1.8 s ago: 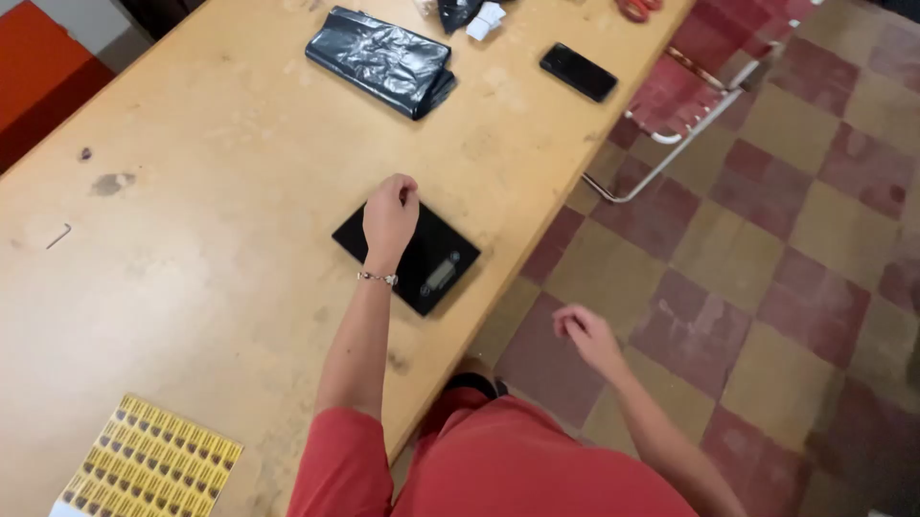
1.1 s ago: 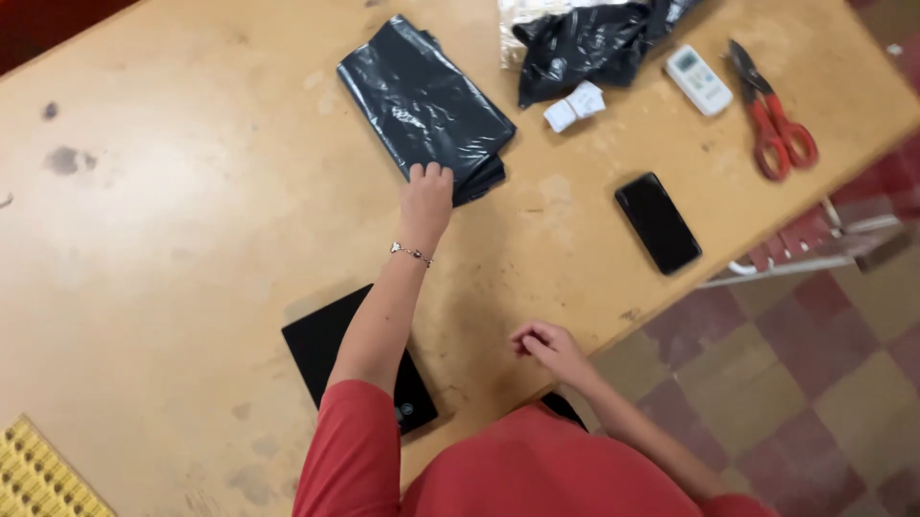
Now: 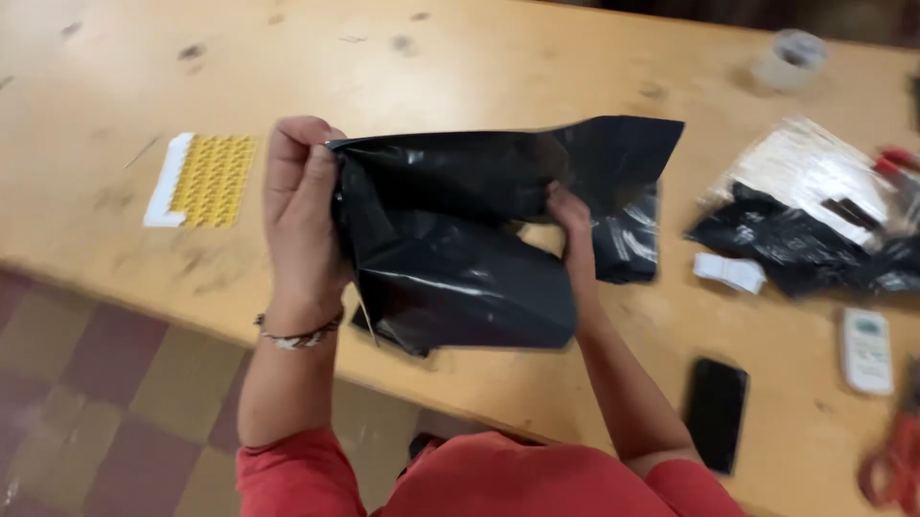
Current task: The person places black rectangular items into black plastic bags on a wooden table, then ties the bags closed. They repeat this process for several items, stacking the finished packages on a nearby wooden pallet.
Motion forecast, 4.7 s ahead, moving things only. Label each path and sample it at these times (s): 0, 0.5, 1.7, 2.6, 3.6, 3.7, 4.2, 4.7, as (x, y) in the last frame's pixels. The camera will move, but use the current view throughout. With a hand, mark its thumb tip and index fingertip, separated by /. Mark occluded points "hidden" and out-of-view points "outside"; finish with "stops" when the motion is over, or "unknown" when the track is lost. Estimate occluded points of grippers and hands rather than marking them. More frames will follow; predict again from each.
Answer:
empty black plastic bag: (474, 230) outside outside outside outside outside outside outside
left hand: (325, 142)/(325, 140) outside outside outside outside outside outside outside
right hand: (555, 210)/(551, 183) (141, 457)/(127, 440) outside outside outside outside outside outside

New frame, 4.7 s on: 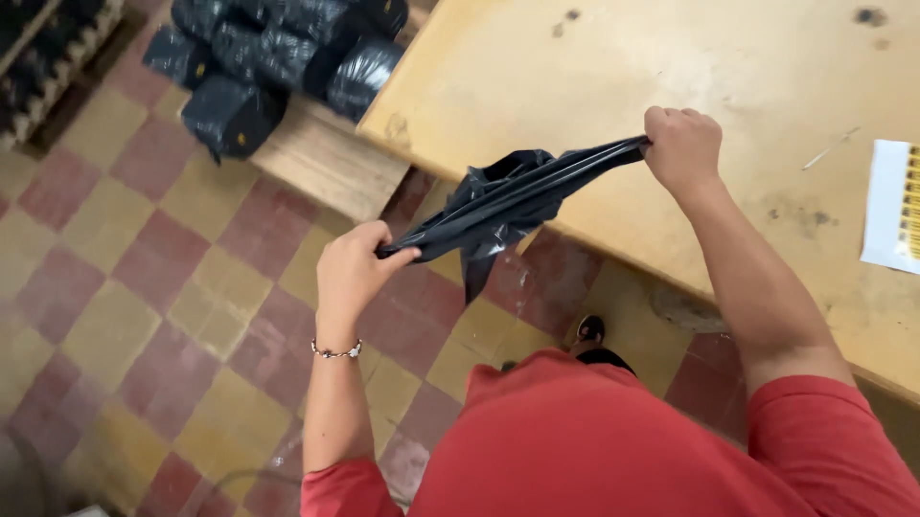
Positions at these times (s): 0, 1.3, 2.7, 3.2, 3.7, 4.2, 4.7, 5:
empty black plastic bag: (503, 201) (841, 124) (776, 81) (706, 155) (734, 153) (782, 134) (666, 129) hidden
left hand: (416, 254)/(383, 252) (629, 142)/(614, 137) (573, 28)/(611, 39) (651, 168)/(636, 162) (672, 132)/(672, 133) (735, 128)/(748, 125) (363, 275)/(376, 267) (247, 332)/(257, 331)
right hand: (651, 138)/(658, 135) outside outside (760, 186)/(770, 188) (766, 181)/(767, 155) (767, 183)/(789, 173) (480, 212)/(466, 195) (325, 235)/(319, 230)

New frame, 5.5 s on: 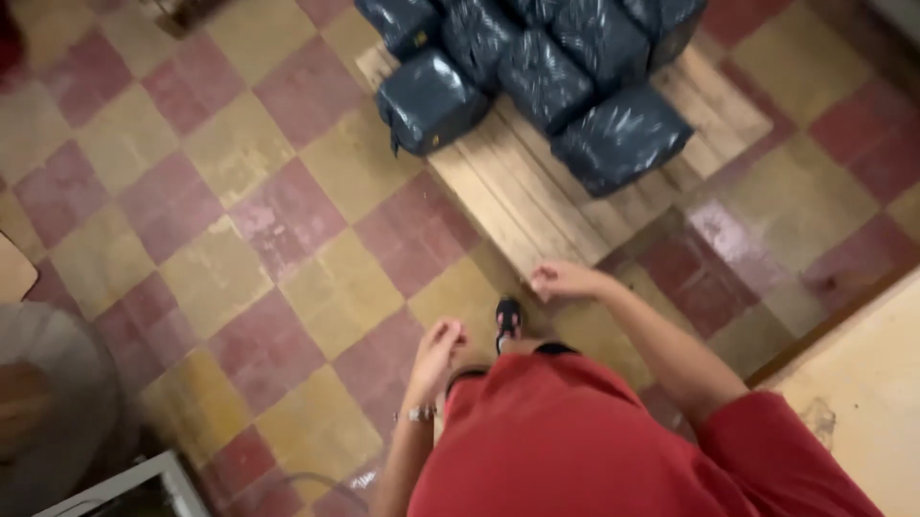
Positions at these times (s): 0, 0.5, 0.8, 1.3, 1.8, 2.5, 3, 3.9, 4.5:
filled black plastic package: (621, 138) (621, 138) (621, 138) (621, 138) (622, 131) (618, 124) (576, 141) outside outside
left hand: (459, 324)/(463, 328) (500, 225)/(493, 229) (547, 204)/(540, 195) (577, 190)/(567, 178) (577, 183)/(574, 183) (581, 189)/(584, 187) (591, 153)/(575, 161) outside outside
right hand: (530, 288)/(525, 279) (574, 276)/(580, 285) (591, 241)/(600, 246) (662, 123)/(681, 118) (650, 119)/(664, 123) (642, 113)/(661, 123) (613, 177)/(621, 198) (859, 467)/(784, 380) outside

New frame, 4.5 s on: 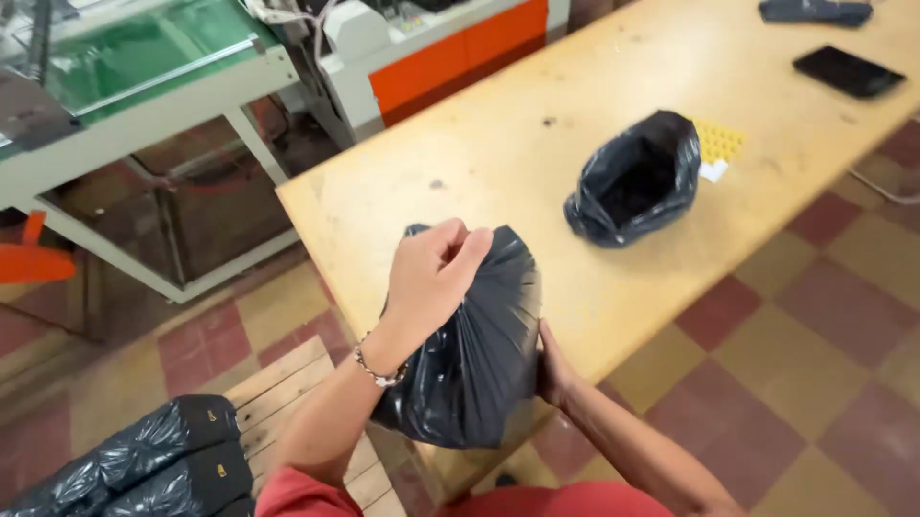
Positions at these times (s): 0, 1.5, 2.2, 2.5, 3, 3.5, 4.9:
empty black plastic bag: (635, 180) (635, 180) (635, 180) (635, 180) (620, 200) (652, 158) (659, 197)
filled black plastic package: (463, 337) (495, 245) (522, 225) (520, 232) (437, 277) (504, 240) (515, 200)
left hand: (488, 234)/(459, 269) (464, 220)/(462, 204) (507, 202)/(507, 187) (499, 208)/(492, 199) (415, 285)/(404, 272) (486, 238)/(489, 224) (505, 207)/(489, 184)
right hand: (538, 307)/(508, 343) (482, 206)/(485, 197) (512, 185)/(518, 191) (566, 172)/(561, 159) (632, 217)/(618, 189) (616, 155)/(601, 146) (621, 156)/(608, 153)

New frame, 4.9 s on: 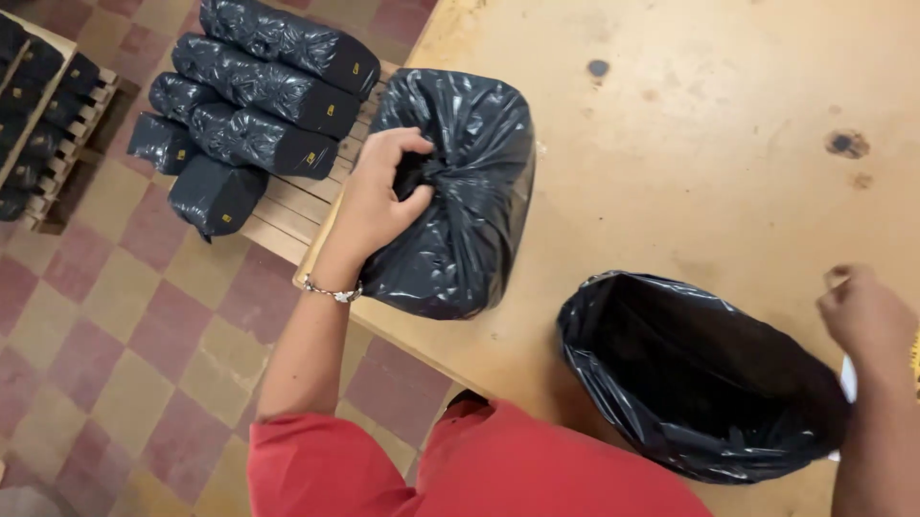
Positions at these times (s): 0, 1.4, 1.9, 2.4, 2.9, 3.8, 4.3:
filled black plastic package: (448, 194) (412, 211) (416, 211) (407, 214) (414, 212) (379, 199) (395, 204)
thin metal hex key: hidden (411, 150) (405, 130) (381, 158) (406, 170) (340, 199) (354, 194)
left hand: (421, 188)/(428, 148) (427, 153)/(423, 158) (424, 176)/(440, 156) (404, 165)/(412, 165) (362, 153)/(382, 172) (397, 175)/(416, 170) (423, 174)/(432, 169)
right hand: (830, 296)/(836, 274) (449, 187)/(459, 169) (457, 144)/(458, 156) (443, 150)/(434, 143) (429, 177)/(429, 166) (410, 228)/(409, 203) (412, 222)/(417, 203)

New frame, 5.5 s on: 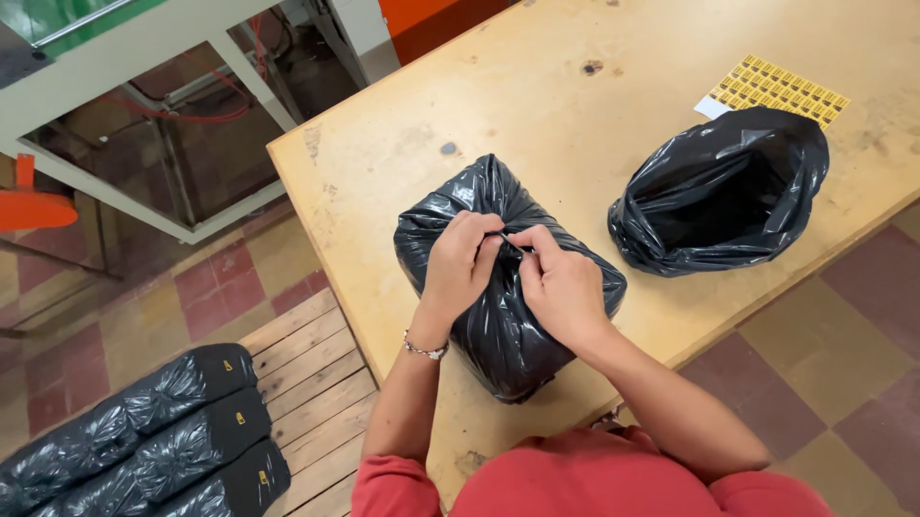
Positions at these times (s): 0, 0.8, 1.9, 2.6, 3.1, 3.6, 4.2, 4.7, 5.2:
filled black plastic package: (506, 280) (501, 281) (508, 284) (509, 282) (509, 281) (524, 274) (528, 270) (519, 283) (522, 290)
thin metal hex key: (513, 243) (520, 254) (513, 239) (506, 227) (582, 248) (522, 192) (568, 195) (568, 195) hidden
left hand: (497, 235)/(503, 227) (492, 239)/(505, 228) (497, 229)/(507, 218) (489, 228)/(478, 201) (490, 233)/(498, 216) (483, 252)/(482, 253) (488, 229)/(490, 233) (471, 234)/(476, 233) (430, 269)/(428, 240)
right hand: (531, 258)/(517, 244) (544, 266)/(529, 256) (530, 255)/(520, 243) (518, 232)/(516, 221) (595, 258)/(595, 246) (534, 192)/(530, 193) (497, 267)/(491, 236) (502, 252)/(492, 227) (523, 196)/(513, 190)

